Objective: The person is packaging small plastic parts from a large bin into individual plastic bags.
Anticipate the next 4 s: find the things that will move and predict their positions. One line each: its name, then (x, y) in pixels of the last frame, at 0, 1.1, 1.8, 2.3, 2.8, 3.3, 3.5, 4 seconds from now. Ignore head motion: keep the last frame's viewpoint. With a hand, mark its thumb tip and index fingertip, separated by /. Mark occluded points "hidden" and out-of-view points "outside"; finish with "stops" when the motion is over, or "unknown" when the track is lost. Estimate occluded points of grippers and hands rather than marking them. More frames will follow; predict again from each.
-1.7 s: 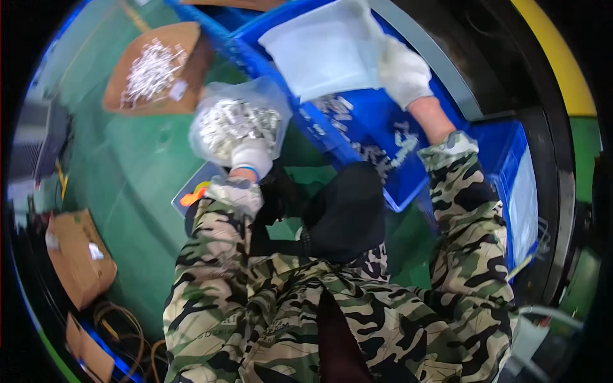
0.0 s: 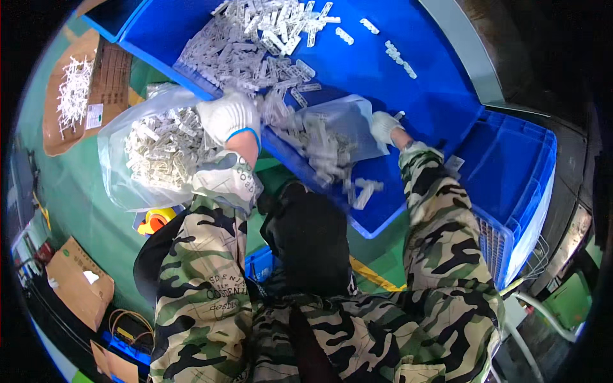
translucent plastic scoop: (335, 132) (225, 67) (264, 48) (333, 56) (270, 116) (174, 157) (143, 162) (105, 151)
clear plastic bag of white parts: (165, 148) (144, 157) (150, 155) (149, 166) (153, 149) (142, 163) (140, 172) (116, 171)
large heap of white plastic parts: (244, 62) (200, 51) (241, 27) (314, 49) (212, 160) (127, 227) (109, 241) hidden
left hand: (212, 98)/(208, 102) (217, 101)/(207, 104) (213, 101)/(204, 105) (214, 145)/(195, 139) (198, 184)/(197, 184) (205, 194)/(202, 194) (201, 194)/(200, 191) (154, 192)/(154, 187)
right hand: (359, 132)/(361, 129) (237, 93)/(239, 88) (272, 78)/(272, 77) (354, 108)/(349, 89) (326, 157)/(310, 129) (208, 142)/(207, 126) (148, 140)/(156, 122) (112, 165)/(107, 147)

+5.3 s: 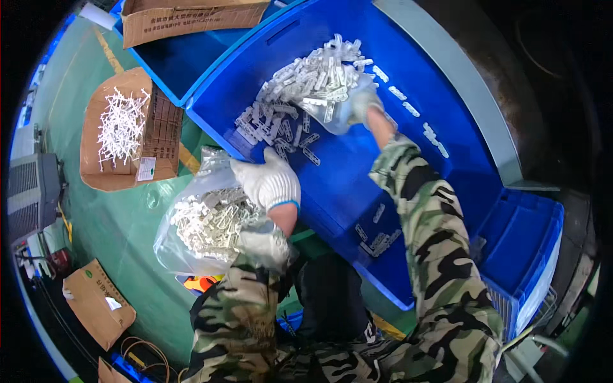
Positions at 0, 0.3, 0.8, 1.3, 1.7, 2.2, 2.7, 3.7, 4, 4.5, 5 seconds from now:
translucent plastic scoop: (333, 98) (348, 93) (316, 99) (391, 150) (383, 170) (223, 207) (205, 204) (416, 194) (330, 146) (291, 139) (361, 143)
clear plastic bag of white parts: (213, 220) (218, 212) (212, 217) (209, 226) (213, 216) (224, 207) (226, 195) (225, 225) (222, 217) (212, 221) (217, 219)
medium heap of white plastic parts: (318, 77) (320, 76) (321, 104) (391, 152) (383, 173) (221, 234) hidden hidden hidden hidden hidden
small heap of white plastic parts: hidden hidden hidden hidden hidden hidden hidden (281, 138) (281, 138) (281, 133) (347, 181)
left hand: (278, 147)/(244, 154) (270, 146)/(237, 157) (268, 145)/(235, 156) (267, 143)/(241, 155) (266, 239)/(250, 226) (251, 239)/(249, 238) (247, 236)/(246, 235) (298, 209)/(285, 203) (293, 181)/(269, 178) (290, 184)/(270, 182) (299, 177)/(269, 179)
right hand: (364, 108)/(370, 100) (362, 103)/(359, 99) (343, 128)/(344, 125) (416, 183)/(412, 176) (435, 207)/(432, 193) (250, 208)/(268, 188) (221, 215)/(207, 191) (425, 220)/(431, 214) (343, 159)/(345, 161) (329, 159)/(326, 157) (396, 178)/(393, 176)

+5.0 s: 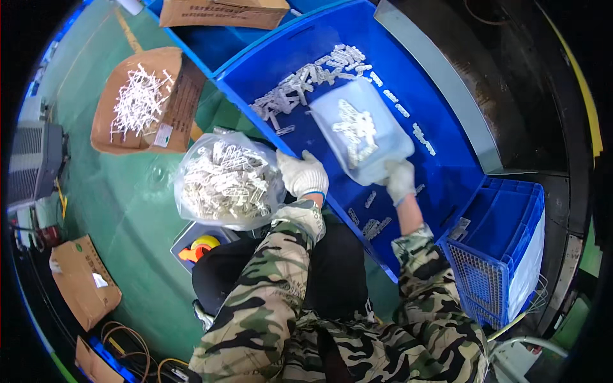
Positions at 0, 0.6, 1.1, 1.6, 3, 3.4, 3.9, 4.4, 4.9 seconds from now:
translucent plastic scoop: (362, 131) (248, 141) (341, 109) (367, 187) (391, 193) stops
clear plastic bag of white parts: (229, 181) (217, 174) (238, 170) (221, 184) (225, 175) (225, 174) (230, 171) (234, 172) (217, 178)
small heap of white plastic parts: (355, 131) (212, 237) hidden hidden hidden hidden hidden hidden hidden
handful of white plastic parts: hidden (287, 231) (287, 231) (287, 231) (287, 231) (287, 231) (293, 182) (317, 193) (299, 198)
left hand: (308, 151)/(282, 151) (243, 209)/(240, 205) (252, 217)/(248, 212) (238, 238)/(226, 230) (244, 222)/(236, 222) (231, 229)/(225, 231) (235, 229)/(229, 231) (244, 225)/(239, 226) (236, 230)/(231, 229)
right hand: (390, 162)/(388, 161) (301, 159)/(301, 125) (390, 136)/(393, 127) (384, 214)/(382, 210) (248, 177)/(254, 173) (287, 188)/(301, 180) (285, 190)/(294, 183) (319, 193)/(322, 201) (302, 201)/(310, 202)

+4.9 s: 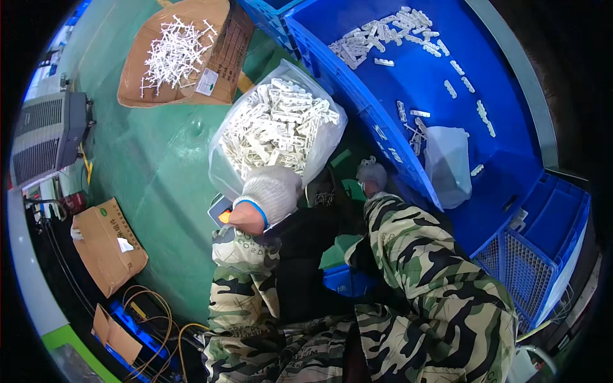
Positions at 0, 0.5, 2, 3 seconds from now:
clear plastic bag of white parts: (276, 129) (287, 124) (296, 129) (351, 295)
handful of white plastic parts: (370, 161) (368, 174) hidden hidden
left hand: (296, 192)/(289, 190) (313, 182)/(305, 179) (236, 127)/(230, 133) (174, 289)/(204, 276)
right hand: (360, 165)/(367, 167) (347, 128)/(363, 128) (340, 135)/(338, 149) (500, 238)/(485, 247)

